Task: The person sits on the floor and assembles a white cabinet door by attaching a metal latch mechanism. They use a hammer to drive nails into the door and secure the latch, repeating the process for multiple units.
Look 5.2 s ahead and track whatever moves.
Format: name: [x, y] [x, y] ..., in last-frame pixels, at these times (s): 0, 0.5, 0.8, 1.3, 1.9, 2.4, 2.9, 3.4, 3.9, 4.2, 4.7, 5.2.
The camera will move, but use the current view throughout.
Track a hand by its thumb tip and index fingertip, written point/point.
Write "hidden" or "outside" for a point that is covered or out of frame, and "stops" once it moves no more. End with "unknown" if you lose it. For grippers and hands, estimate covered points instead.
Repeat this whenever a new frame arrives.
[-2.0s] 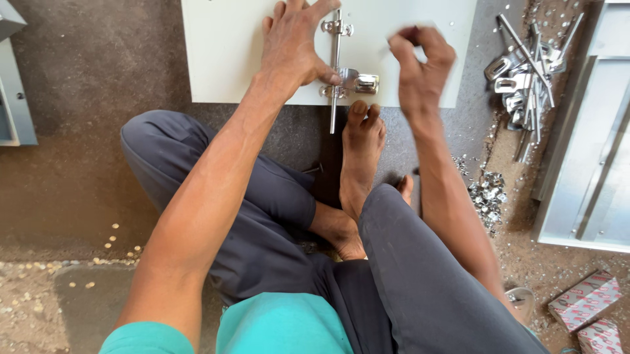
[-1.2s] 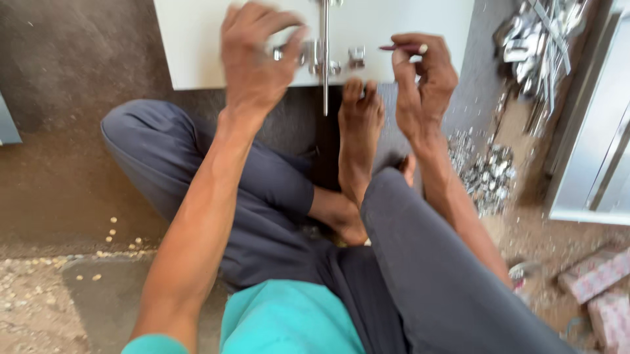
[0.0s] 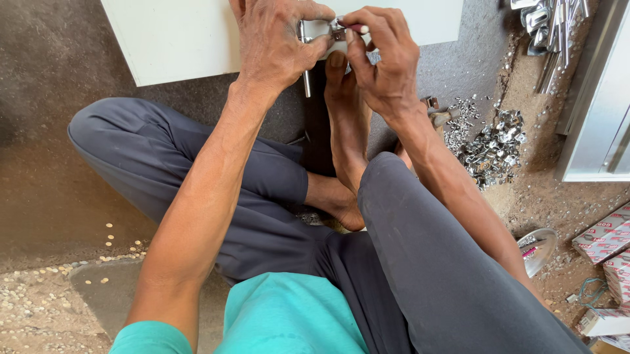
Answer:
white metal cabinet door: [281, 26] [281, 26] [281, 26] [281, 26] [292, 37] [332, 57] [334, 77] stops
steel sliding latch bolt: [303, 43] [308, 34] [308, 19] [279, 106] [287, 122] [287, 122] [287, 122] hidden hidden hidden hidden hidden
maroon marking pen: [354, 29] [406, 80] [406, 84] [406, 90] stops
wooden-handled hammer: [439, 118] [439, 118] [439, 118] [439, 118] [439, 118] [439, 118] [418, 150] [420, 121] [384, 75] [388, 77] [414, 102] [444, 90]
round-headed steel punch: [300, 145] [300, 145] [300, 145] [300, 145] [300, 145] [300, 145] [268, 113] [331, 42] [331, 43] [334, 41] [332, 49] [345, 42]
small steel latch keeper: [338, 29] [353, 36] [353, 36] [413, 72] [422, 83] stops
small steel guide bracket: hidden hidden hidden [293, 94] [304, 118] [304, 118] hidden hidden hidden hidden hidden hidden
left hand: [325, 38]/[328, 14] [330, 26]/outside [299, 52]/[303, 6] [249, 77]/[263, 81] [227, 30]/[247, 33] [255, 78]/[266, 65] [289, 126]/[288, 119] [331, 50]/[335, 29] [331, 43]/[335, 25] [330, 44]/[334, 20] [336, 58]/[336, 48] [344, 51]/[352, 27]
right hand: [353, 30]/[350, 17] [403, 89]/[409, 72] [385, 61]/[398, 39] [418, 76]/[430, 66] [498, 22]/[486, 40] [465, 48]/[462, 71] [430, 196]/[445, 192] [442, 197]/[444, 181] [437, 158]/[438, 165] [432, 156]/[435, 166] [446, 184]/[443, 181] [474, 181]/[464, 183]

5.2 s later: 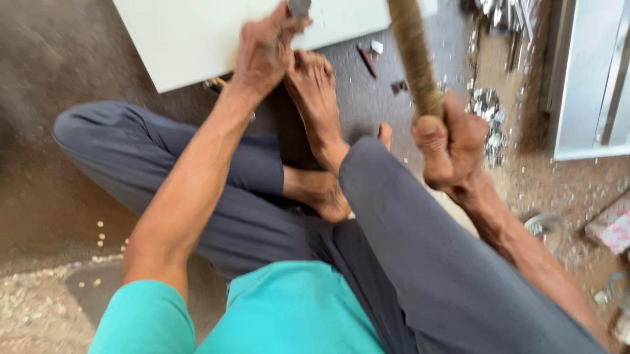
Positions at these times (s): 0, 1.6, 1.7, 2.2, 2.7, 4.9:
wooden-handled hammer: [415, 54] [408, 73] [412, 47] [464, 66] [390, 66] [351, 8]
round-headed steel punch: [297, 10] hidden hidden [334, 1] [338, 8] hidden
left hand: [300, 20]/outside outside/[324, 3] outside [336, 13]/outside [332, 13]/[336, 5] outside
right hand: [428, 114]/[426, 124] [418, 106]/[411, 98] [425, 95]/[422, 106] [467, 126]/[447, 132] [410, 112]/[400, 121] [362, 54]/[364, 58]

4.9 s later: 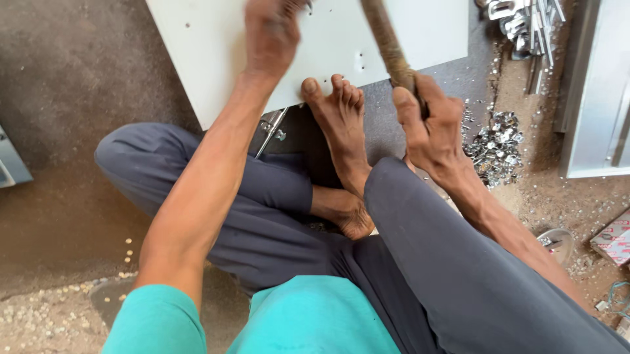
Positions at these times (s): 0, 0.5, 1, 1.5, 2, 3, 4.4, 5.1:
steel sliding latch bolt: [273, 130] [273, 130] [273, 130] [273, 130] [285, 121] [284, 117] [267, 129] [267, 129]
wooden-handled hammer: [388, 44] [596, 39] [505, 53] [428, 141] [405, 127] [424, 145] stops
round-headed steel punch: hidden hidden hidden [309, 128] [313, 138] [320, 156] hidden hidden
small steel guide bracket: [273, 130] [273, 130] [273, 130] hidden hidden [256, 133] [341, 106] [332, 45]
right hand: [404, 94]/[401, 93] [503, 112]/[486, 87] [444, 101]/[438, 86] [437, 166]/[447, 152] [420, 112]/[420, 98] [482, 104]/[482, 107] [365, 101]/[364, 98] [342, 38]/[345, 28]

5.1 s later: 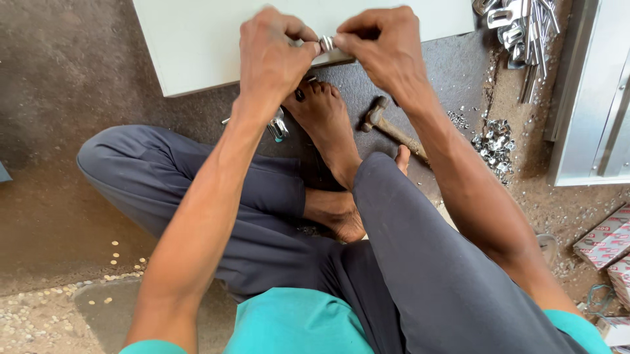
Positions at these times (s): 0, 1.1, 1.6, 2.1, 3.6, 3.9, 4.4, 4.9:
white metal cabinet door: [300, 33] outside outside outside [252, 16] [260, 29] [261, 17] [269, 4]
wooden-handled hammer: [399, 134] [399, 134] [399, 134] [399, 134] [398, 124] [381, 77] [377, 70] [448, 25]
rectangular steel anvil block: hidden hidden hidden [307, 43] [322, 53] stops
left hand: [315, 43]/[310, 35] [366, 89]/[372, 58] [304, 55]/[303, 51] outside [284, 58]/[278, 50] [292, 60]/[277, 48] [288, 57]/[268, 35] [251, 44]/[266, 40]
right hand: [338, 38]/[341, 28] outside [326, 31]/[321, 49] [299, 69]/outside [418, 166]/[419, 155] [383, 126]/[383, 135] [395, 116]/[397, 127] [426, 92]/[417, 109]

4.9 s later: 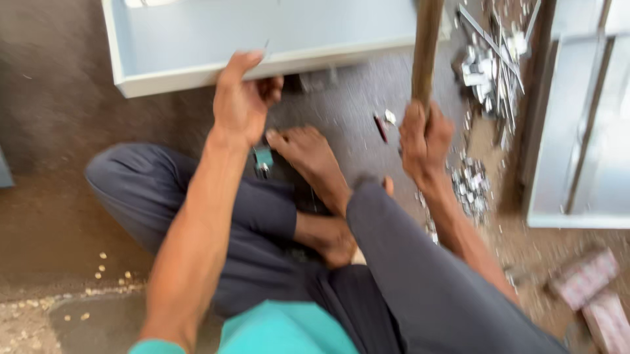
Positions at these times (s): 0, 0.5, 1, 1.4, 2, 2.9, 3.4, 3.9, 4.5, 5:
white metal cabinet door: [276, 29] [313, 26] [306, 34] [322, 33] [296, 6] stops
maroon marking pen: [380, 128] [380, 128] [380, 128] [380, 128] [380, 128] [414, 112] [467, 99] stops
wooden-handled hammer: [425, 54] [392, 88] [387, 95] [384, 99] [404, 143] stops
small steel latch keeper: [390, 117] [390, 117] [390, 117] [390, 117] [410, 129] [436, 144] [415, 128] [419, 131] [398, 133] [402, 133]
left hand: [257, 63]/[270, 61] [307, 68]/[288, 46] [304, 70]/[284, 49] [305, 76]/[288, 59] [406, 118]/[411, 117] [426, 148]/[432, 137] [402, 134]/[402, 129] [406, 137]/[404, 131] [386, 137]/[389, 133] [388, 133]/[391, 127]
right hand: [411, 112]/[404, 128] [392, 141]/[389, 154] [319, 139]/[315, 141] [385, 151]/[389, 157] [453, 157]/[458, 153] [437, 170]/[442, 161] [435, 165]/[439, 163] [432, 146]/[427, 144] [419, 143]/[414, 134] [403, 140]/[403, 131]

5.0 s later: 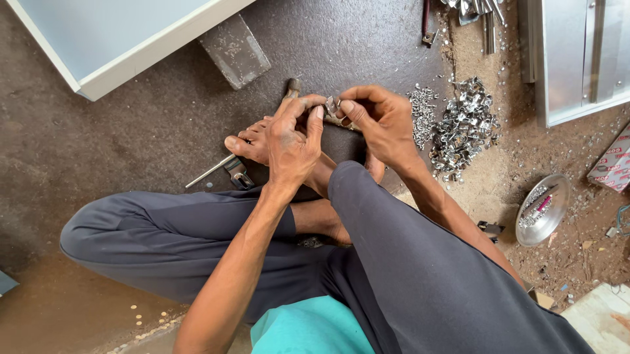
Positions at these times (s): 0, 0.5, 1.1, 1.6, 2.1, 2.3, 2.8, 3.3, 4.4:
white metal cabinet door: [113, 28] [113, 28] outside outside outside outside outside outside [185, 15]
small steel latch keeper: [332, 106] [326, 116] [265, 85] outside outside outside outside hidden hidden
left hand: [320, 109]/[323, 100] [316, 116]/[319, 107] [179, 34]/outside unknown
right hand: [343, 107]/[341, 96] [334, 119]/[334, 108] [287, 80]/[281, 58] outside outside outside outside [171, 5]/[158, 3] [248, 46]/[262, 27]

